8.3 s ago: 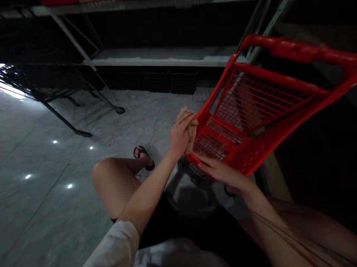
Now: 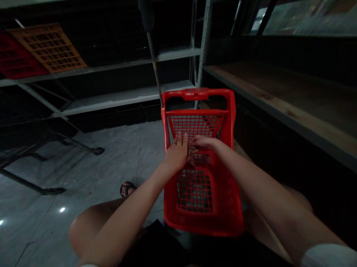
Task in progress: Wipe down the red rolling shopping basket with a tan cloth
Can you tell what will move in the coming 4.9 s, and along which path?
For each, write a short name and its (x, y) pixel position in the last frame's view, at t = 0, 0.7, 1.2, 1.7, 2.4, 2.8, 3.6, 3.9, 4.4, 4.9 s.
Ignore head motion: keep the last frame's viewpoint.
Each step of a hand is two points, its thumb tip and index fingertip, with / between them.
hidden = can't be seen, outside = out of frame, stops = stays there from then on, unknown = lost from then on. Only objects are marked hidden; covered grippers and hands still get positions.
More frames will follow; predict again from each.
red plastic rolling shopping basket: (201, 162) (201, 153) (199, 153) (192, 155) (188, 153) (189, 152) (187, 153) (188, 151) (187, 151) (189, 149)
tan cloth: (191, 152) (195, 110) (181, 109) (202, 123) (191, 131) (186, 125) (197, 135) (201, 141) (200, 141) (206, 124)
left hand: (187, 155)/(186, 135) (198, 113)/(198, 107) (181, 119)/(177, 105) (195, 133)/(200, 123) (191, 133)/(196, 127) (185, 128)/(188, 124) (198, 139)/(202, 137) (199, 138)/(204, 136) (197, 139)/(201, 139) (208, 133)/(213, 128)
right hand: (184, 142)/(185, 145) (218, 104)/(217, 111) (211, 111)/(209, 110) (203, 110)/(205, 115) (203, 110)/(206, 115) (201, 110)/(204, 114) (202, 109)/(201, 113) (201, 110)/(200, 115) (199, 109)/(199, 116) (202, 101)/(198, 112)

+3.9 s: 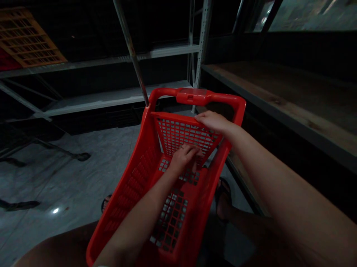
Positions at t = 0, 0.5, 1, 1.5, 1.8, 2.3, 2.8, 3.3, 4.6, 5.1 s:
tan cloth: (195, 155) (194, 154) (201, 134) (193, 157) (205, 139) (191, 158) (169, 148) (175, 160) (192, 155) (172, 158)
left hand: (192, 152)/(199, 148) (191, 152)/(196, 152) (204, 146)/(210, 141) (191, 161)/(193, 163) (200, 145)/(207, 138) (193, 164)/(199, 160) (168, 147)/(171, 147) (169, 160)/(173, 157) (193, 154)/(191, 151) (173, 159)/(173, 158)
right hand: (194, 117)/(194, 122) (193, 116)/(193, 124) (195, 105)/(191, 120) (194, 108)/(192, 121) (194, 108)/(192, 121) (192, 113)/(191, 123) (190, 120)/(189, 122) stops

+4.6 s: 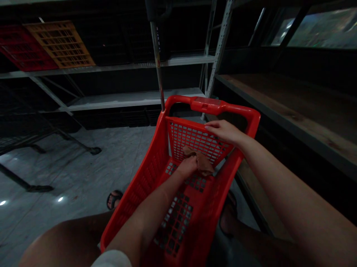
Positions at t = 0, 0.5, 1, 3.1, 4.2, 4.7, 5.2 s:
red plastic rolling shopping basket: (184, 179) (190, 175) (190, 174) (183, 176) (184, 171) (184, 172) (183, 174)
tan cloth: (201, 162) (180, 162) (181, 168) hidden (209, 184) (187, 225) (206, 196)
left hand: (202, 161)/(200, 158) (181, 164)/(181, 163) (181, 171)/(177, 158) unknown

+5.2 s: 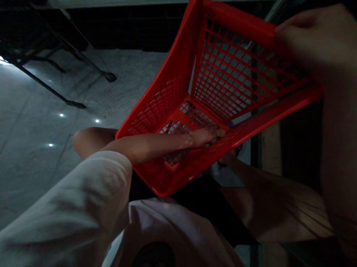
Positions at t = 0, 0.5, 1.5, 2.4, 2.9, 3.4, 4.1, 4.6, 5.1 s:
red plastic rolling shopping basket: (204, 108) (209, 108) (212, 110) (211, 114) (210, 120) (208, 126) (200, 128) (196, 129) (192, 133)
tan cloth: (218, 135) (188, 100) (194, 105) hidden hidden (207, 107) (213, 80) (211, 58) (215, 137)
left hand: (210, 140)/(215, 139) (190, 105)/(190, 105) (204, 110)/(201, 109) unknown
right hand: (282, 38)/(271, 40) (275, 34)/(274, 36) (276, 32)/(273, 36) (286, 31)/(282, 38) unknown

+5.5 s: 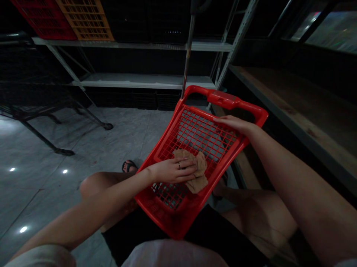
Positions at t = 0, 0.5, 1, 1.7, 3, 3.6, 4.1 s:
red plastic rolling shopping basket: (191, 159) (191, 161) (201, 164) (197, 160) (205, 138) (218, 123) (219, 109)
tan cloth: (194, 171) (209, 136) (227, 156) (262, 138) (260, 93) (289, 71) (258, 49)
left hand: (183, 177)/(194, 180) (190, 148)/(201, 135) (228, 162)/(239, 159) (190, 156)/(195, 139) (242, 40)/(220, 53) (256, 28)/(237, 44) (249, 25)/(225, 43)
right hand: (211, 121)/(214, 123) (242, 137)/(225, 132) (238, 150)/(221, 129) (264, 146)/(251, 134) (241, 93)/(260, 79) (271, 74)/(275, 68) (246, 57)/(249, 49)

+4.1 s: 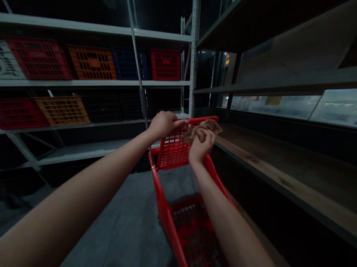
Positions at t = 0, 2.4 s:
red plastic rolling shopping basket: (190, 189) (138, 237)
left hand: (187, 121)/(176, 129) (142, 229)/(133, 217)

